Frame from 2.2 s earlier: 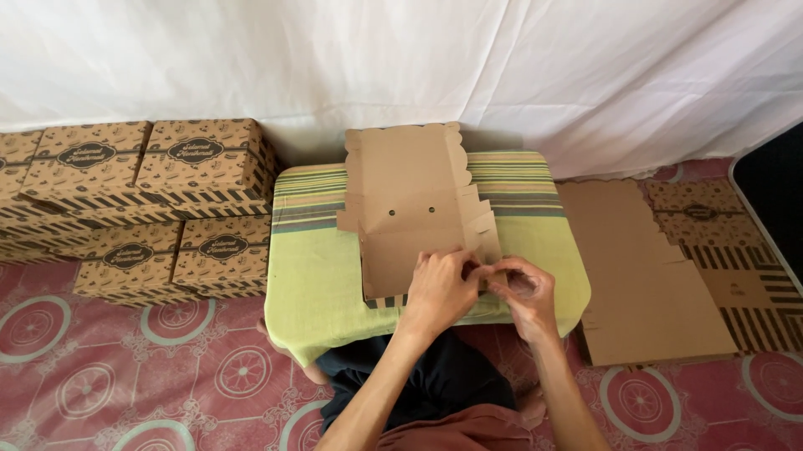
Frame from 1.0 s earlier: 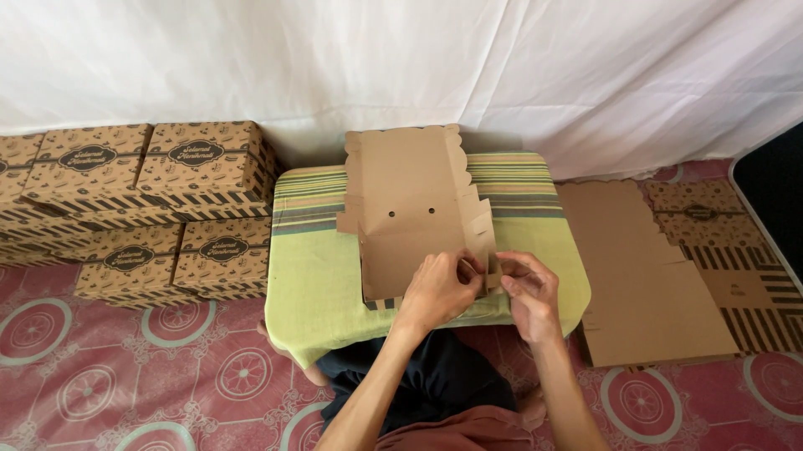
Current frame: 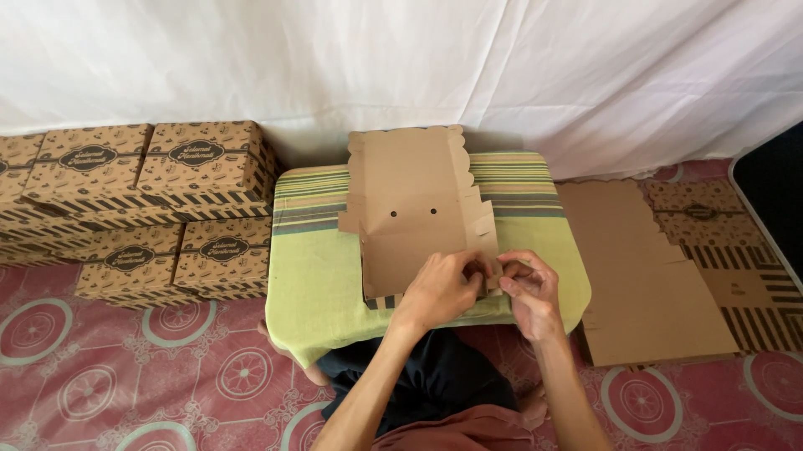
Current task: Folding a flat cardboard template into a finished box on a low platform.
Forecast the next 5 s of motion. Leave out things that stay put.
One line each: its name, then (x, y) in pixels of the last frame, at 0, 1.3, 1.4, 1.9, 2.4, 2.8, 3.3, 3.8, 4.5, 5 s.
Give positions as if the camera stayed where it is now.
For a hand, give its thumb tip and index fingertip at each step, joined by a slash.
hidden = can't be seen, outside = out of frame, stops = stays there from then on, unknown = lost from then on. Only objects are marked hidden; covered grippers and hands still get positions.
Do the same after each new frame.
left hand: (484, 278)/(492, 273) (482, 281)/(483, 277) (481, 281)/(485, 268) (480, 271)/(483, 272) (480, 279)/(477, 274) (467, 280)/(483, 271) (479, 271)/(481, 265) (351, 221)/(336, 212) (363, 250)/(358, 208) (386, 228)/(346, 205)
right hand: (499, 281)/(501, 260) (494, 285)/(496, 265) (494, 283)/(496, 269) (492, 288)/(492, 278) (492, 281)/(491, 269) (491, 282)/(495, 249) (487, 287)/(489, 252) (492, 274)/(487, 244) (476, 258)/(479, 203) (465, 243)/(494, 201)

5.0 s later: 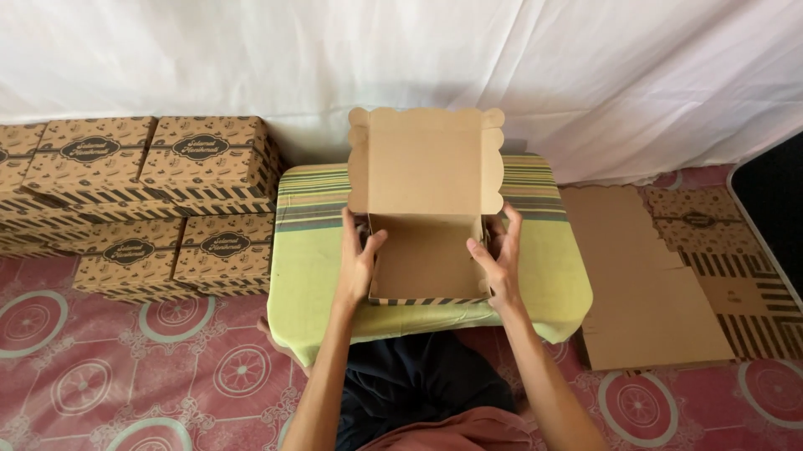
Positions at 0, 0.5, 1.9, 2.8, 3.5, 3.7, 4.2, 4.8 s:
left hand: (389, 229)/(348, 204) (402, 193)/(385, 200) (381, 218)/(379, 212) (408, 209)/(397, 196) (474, 237)/(461, 230) (474, 240)/(462, 230) (474, 236)/(466, 228) (486, 226)/(472, 229)
right hand: (466, 245)/(496, 204) (483, 233)/(484, 210) (481, 231)/(473, 212) (484, 230)/(475, 217) (482, 231)/(476, 214) (481, 231)/(475, 213) (484, 229)/(484, 209) (496, 231)/(498, 213)

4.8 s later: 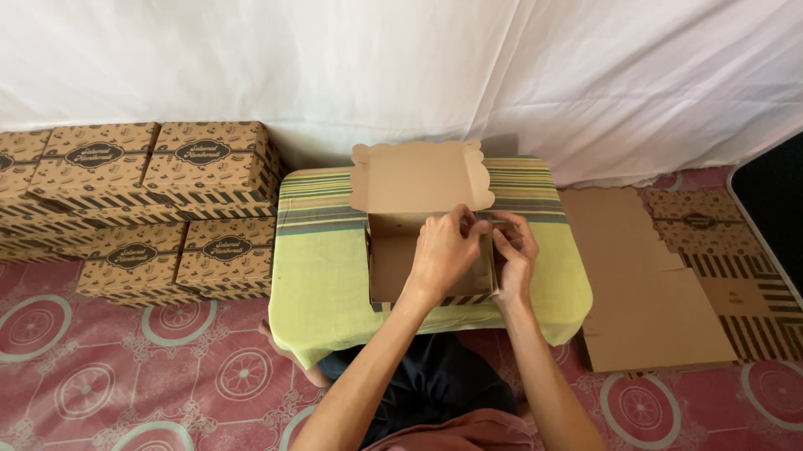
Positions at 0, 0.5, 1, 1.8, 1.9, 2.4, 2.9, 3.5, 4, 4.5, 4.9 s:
left hand: (486, 227)/(472, 231) (467, 226)/(475, 224) (463, 231)/(473, 228) (366, 222)/(357, 210) (367, 224)/(363, 216) (364, 222)/(373, 222) (361, 224)/(373, 228) (347, 232)/(359, 228) (370, 240)/(365, 228) stops
right hand: (497, 232)/(498, 214) (491, 229)/(489, 214) (483, 230)/(481, 217) (487, 231)/(488, 216) (487, 231)/(487, 216) (481, 232)/(500, 203) (391, 265)/(372, 226) (395, 267)/(373, 226) (395, 267)/(372, 224) stops

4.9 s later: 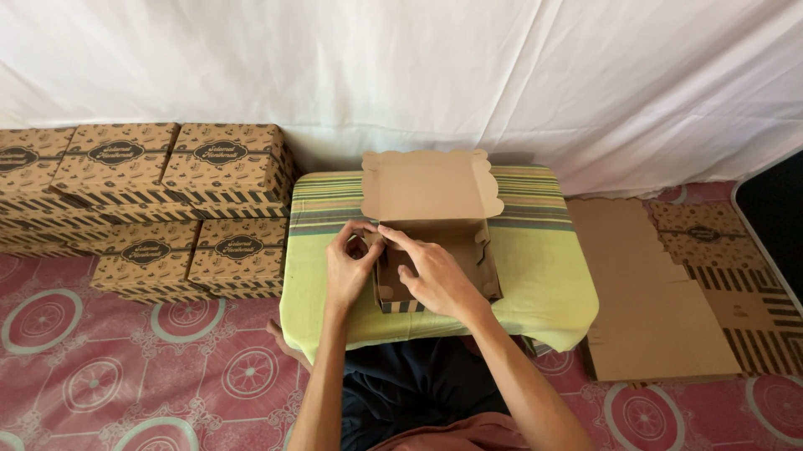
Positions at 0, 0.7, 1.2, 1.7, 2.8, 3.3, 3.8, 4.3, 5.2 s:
left hand: (380, 241)/(377, 230) (384, 249)/(379, 229) (382, 250)/(375, 241) (360, 235)/(375, 237) (350, 230)/(362, 222) (377, 231)/(368, 211) (375, 246)/(369, 215) (374, 231)/(374, 231) (436, 311)/(427, 266)
right hand: (400, 269)/(377, 224) (402, 248)/(394, 247) (384, 238)/(382, 245) (382, 241)/(391, 246) (495, 216)/(487, 227) (480, 213)/(472, 212) (472, 259)/(458, 250) (475, 258)/(459, 254) (441, 297)/(445, 256)

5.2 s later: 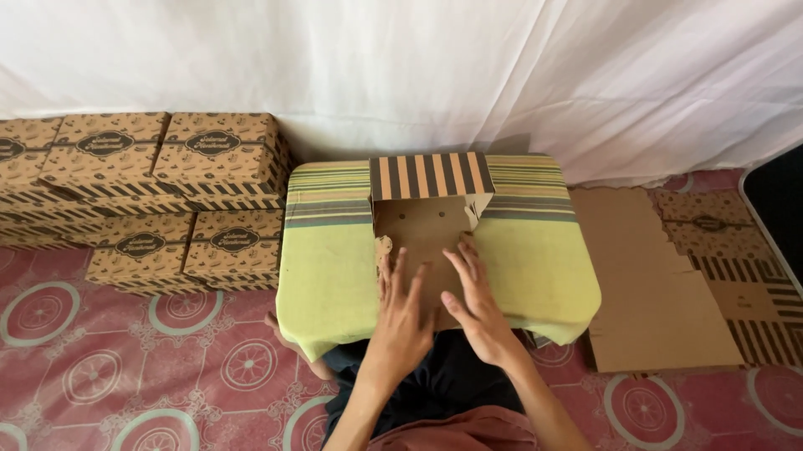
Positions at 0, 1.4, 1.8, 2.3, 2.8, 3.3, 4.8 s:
left hand: (437, 306)/(428, 261) (456, 305)/(459, 284) (466, 303)/(462, 267) (454, 309)/(460, 275) (457, 309)/(458, 276) (455, 307)/(461, 271) (423, 275)/(430, 252)
right hand: (443, 293)/(447, 250) (465, 293)/(450, 251) (438, 226)/(425, 206) (460, 273)/(439, 249) (452, 248)/(435, 232) (443, 241)/(431, 228) (440, 246)/(430, 225)

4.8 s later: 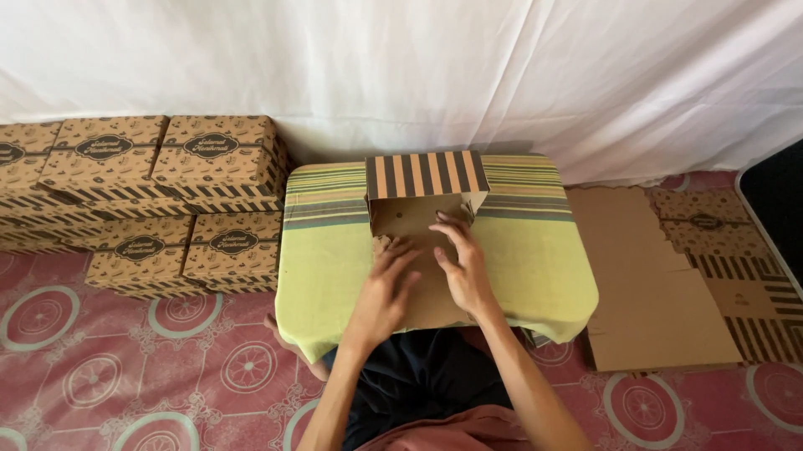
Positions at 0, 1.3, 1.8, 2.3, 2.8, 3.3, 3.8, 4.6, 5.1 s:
left hand: (420, 273)/(426, 250) (377, 320)/(373, 314) (375, 316)/(390, 300) (438, 330)/(439, 293) (421, 331)/(424, 293) (408, 325)/(389, 288) (392, 321)/(382, 286) (367, 315)/(370, 309) (335, 334)/(370, 305)
right hand: (436, 245)/(427, 224) (482, 310)/(494, 317) (476, 295)/(473, 283) (449, 331)/(446, 289) (423, 339)/(425, 292) (474, 336)/(472, 280) (495, 330)/(484, 279) (489, 305)/(484, 295) (514, 305)/(485, 289)

